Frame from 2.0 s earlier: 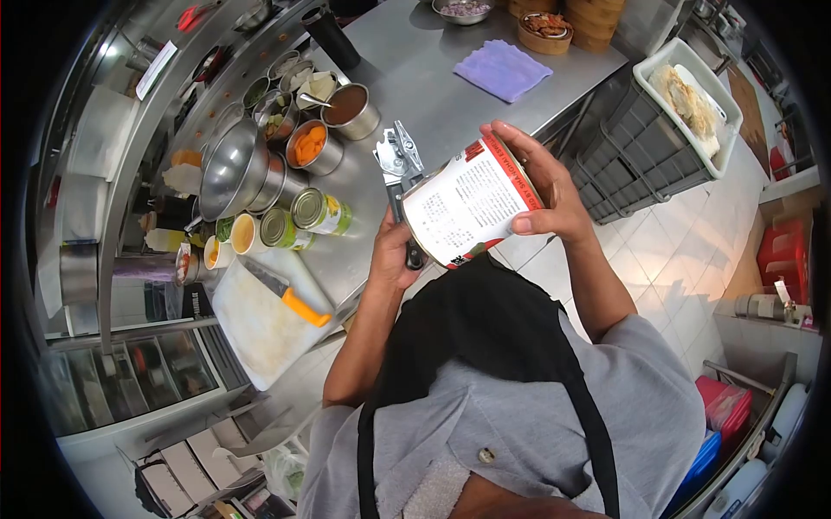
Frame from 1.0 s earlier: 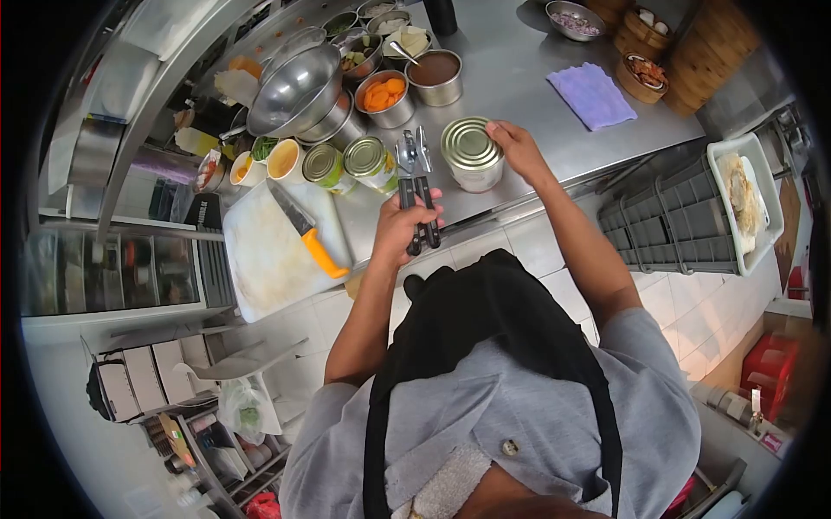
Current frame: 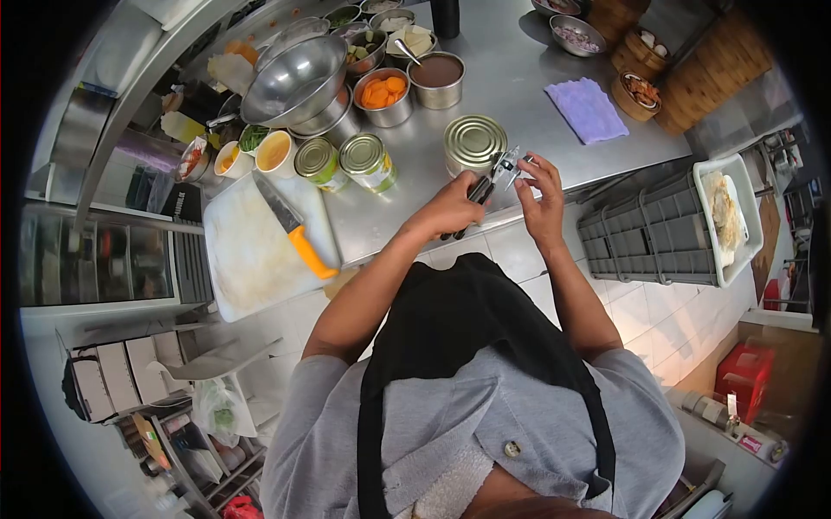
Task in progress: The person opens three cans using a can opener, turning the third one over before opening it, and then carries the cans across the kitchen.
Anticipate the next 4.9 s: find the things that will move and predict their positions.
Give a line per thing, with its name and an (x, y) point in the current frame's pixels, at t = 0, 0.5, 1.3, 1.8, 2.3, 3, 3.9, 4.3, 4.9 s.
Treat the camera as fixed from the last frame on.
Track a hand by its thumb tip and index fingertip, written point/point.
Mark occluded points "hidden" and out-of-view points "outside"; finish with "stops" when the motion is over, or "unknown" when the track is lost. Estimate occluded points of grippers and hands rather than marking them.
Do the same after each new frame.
metal can opener with black handles: (487, 186) (487, 183) (488, 180) (486, 185) (481, 183) (502, 184) (518, 184) stops
left hand: (480, 210)/(485, 193) (492, 200)/(476, 205) (491, 203)/(489, 193) (483, 200)/(475, 201) (475, 205)/(470, 206) (508, 197)/(508, 201) (527, 196)/(528, 202) (527, 195)/(531, 201) (528, 204)/(530, 208)
right hand: (518, 178)/(520, 157) (514, 184)/(520, 160) (513, 183)/(516, 159) (510, 183)/(515, 169) (509, 199)/(525, 172) (602, 303)/(600, 306) (651, 353)/(648, 357) (661, 353)/(661, 356) (664, 342)/(664, 344)

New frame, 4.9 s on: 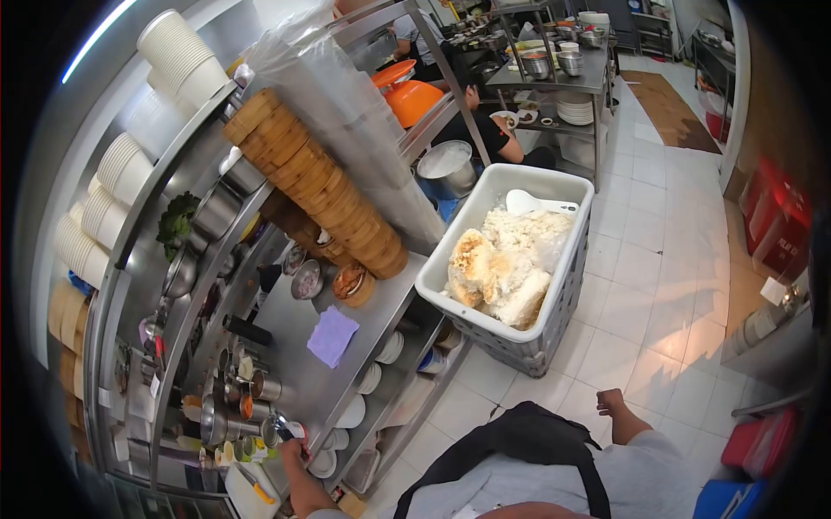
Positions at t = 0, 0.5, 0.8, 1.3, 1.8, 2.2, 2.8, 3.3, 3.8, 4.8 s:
metal can opener with black handles: (288, 435) (290, 430) (282, 431) (284, 433) (280, 434) (281, 438) (279, 449) (280, 448) (283, 448) (281, 455)
left hand: (304, 436)/(303, 439) (296, 431)/(305, 440) (295, 438)/(295, 440) (292, 444)/(293, 444) (287, 443)/(288, 445) (290, 449)/(289, 452) (286, 464)/(285, 459) (283, 460)/(280, 455) (286, 461)/(282, 452) (284, 471)/(286, 459)
right hand: (597, 393)/(598, 396) (540, 404)/(551, 405) (370, 425)/(377, 424) (269, 408)/(287, 420) (268, 411)/(282, 421) (271, 414)/(288, 430) (271, 425)/(287, 441) (289, 468)/(285, 465) (291, 476)/(287, 467) (275, 441)/(289, 448)

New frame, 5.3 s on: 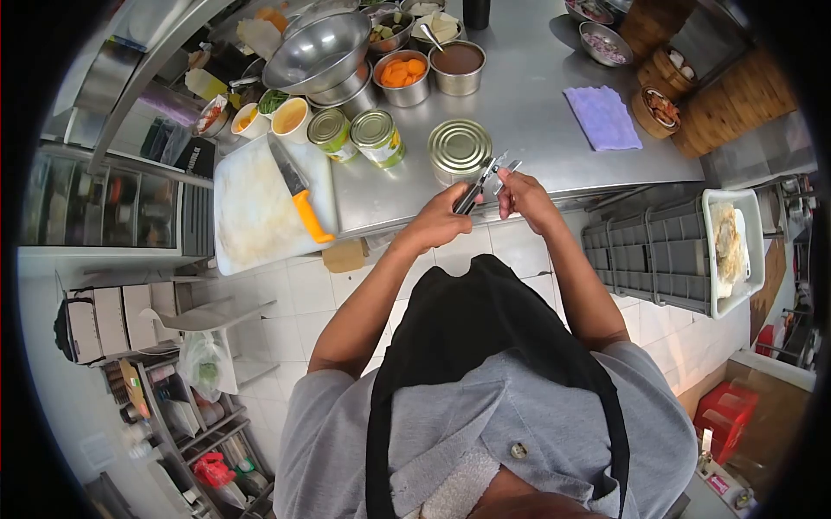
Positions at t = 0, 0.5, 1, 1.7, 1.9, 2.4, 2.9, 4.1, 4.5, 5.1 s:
metal can opener with black handles: (478, 189) (479, 187) (480, 185) (480, 182) (476, 182) (482, 184) (479, 184) (487, 167) (485, 171) (486, 174)
left hand: (470, 224)/(478, 197) (478, 211)/(476, 190) (485, 206)/(472, 211) (488, 207)/(476, 212) (485, 209)/(473, 215) (486, 214)/(473, 215) (480, 208)/(468, 210) (496, 197)/(486, 199) (490, 199)/(479, 205) (488, 201)/(477, 210)
right hand: (501, 164)/(500, 189) (498, 159)/(501, 185) (506, 172)/(507, 167) (500, 177)/(507, 158) (493, 176)/(503, 159) (509, 136)/(504, 159) (503, 142)/(504, 182) (491, 160)/(505, 148) (510, 134)/(503, 165) (500, 175)/(517, 150)

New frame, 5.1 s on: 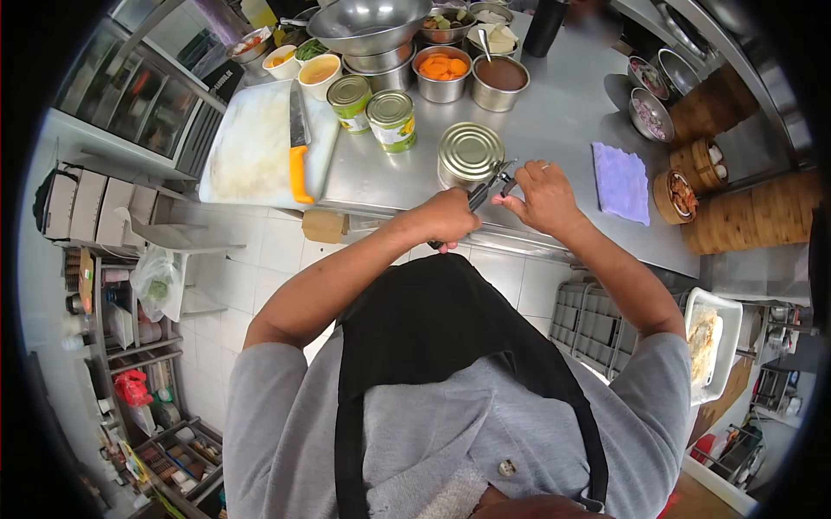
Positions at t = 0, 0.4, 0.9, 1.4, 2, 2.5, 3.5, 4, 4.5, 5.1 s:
large can with red and white label: (470, 156) (470, 159) (478, 160) (474, 165) (478, 164) (476, 159) (482, 158) (494, 150) (487, 155) (494, 153)
metal can opener with black handles: (483, 192) (483, 197) (490, 196) (488, 204) (487, 202) (491, 192) (490, 196) (511, 185) (499, 192) (510, 187)
left hand: (475, 220)/(460, 224) (471, 219)/(461, 218) (480, 222)/(469, 222) (477, 226)/(467, 226) (477, 227)/(468, 226) (483, 221)/(469, 224) (479, 220)/(468, 218) (502, 211)/(490, 213) (488, 218)/(477, 221) (501, 213)/(490, 215)
right hand: (497, 197)/(523, 180) (525, 167)/(503, 191) (505, 205)/(535, 180) (526, 176)/(507, 203) (501, 205)/(523, 197) (512, 205)/(541, 184) (529, 173)/(508, 194) (529, 194)/(548, 164) (512, 184)/(529, 177) (528, 190)/(553, 173)

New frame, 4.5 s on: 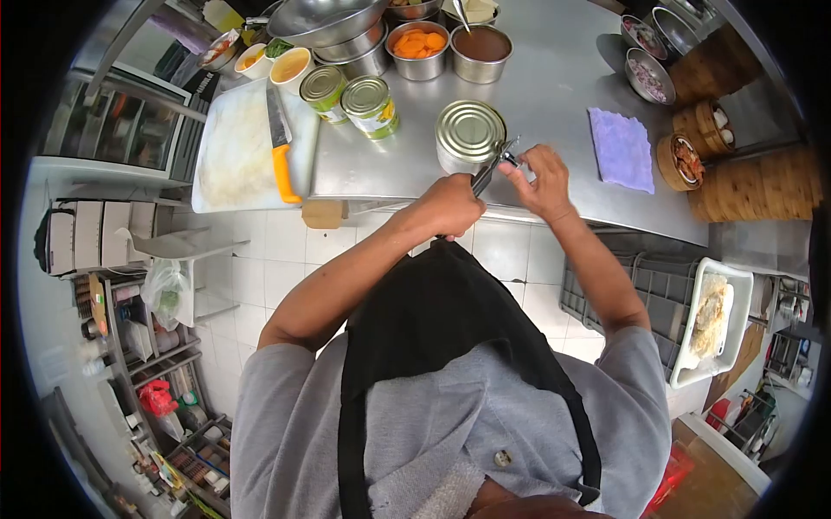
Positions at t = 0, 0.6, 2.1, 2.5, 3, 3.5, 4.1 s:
large can with red and white label: (470, 136) (478, 133) (479, 144) (480, 145) stops
left hand: (478, 203)/(467, 206) (491, 196)/(480, 198) (482, 211)/(474, 206) (490, 210)/(482, 205) (488, 214)/(479, 213) (491, 216)/(481, 214) (496, 215)/(487, 215)
right hand: (501, 165)/(519, 155) (517, 171)/(544, 150) (541, 149)/(516, 170) (520, 188)/(550, 162) (516, 161)/(519, 179) (525, 191)/(544, 175) (522, 190)/(542, 173)

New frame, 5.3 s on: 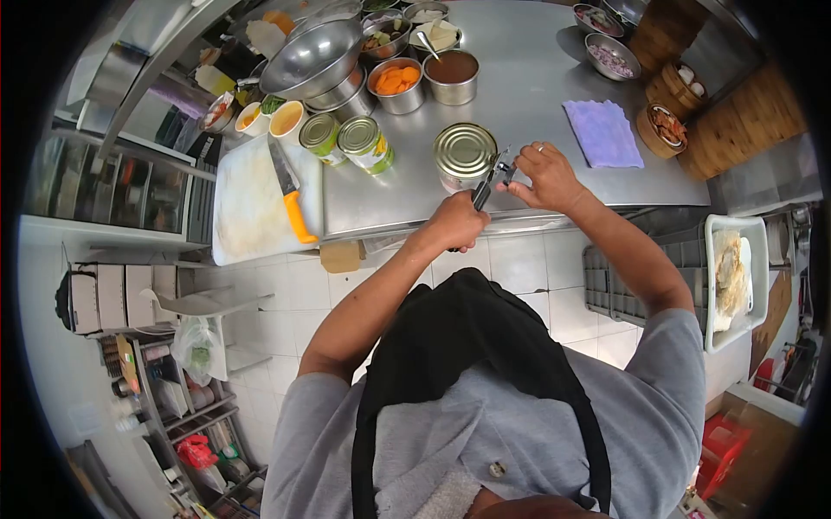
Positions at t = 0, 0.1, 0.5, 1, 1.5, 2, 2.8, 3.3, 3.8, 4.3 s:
left hand: (485, 214)/(479, 208) (483, 214)/(476, 212) (486, 217)/(475, 218) (493, 212)/(484, 216) (481, 215)/(475, 215) (480, 222)/(476, 223) (489, 209)/(489, 196) (485, 219)/(480, 208) (480, 215)/(476, 200) (484, 205)/(478, 191)
right hand: (505, 184)/(520, 161) (494, 179)/(509, 174) (512, 174)/(509, 186) (516, 179)/(521, 154) (503, 162)/(518, 177) (510, 167)/(504, 179) (518, 176)/(529, 170) (502, 185)/(520, 169) (522, 161)/(506, 191) (508, 180)/(525, 156)

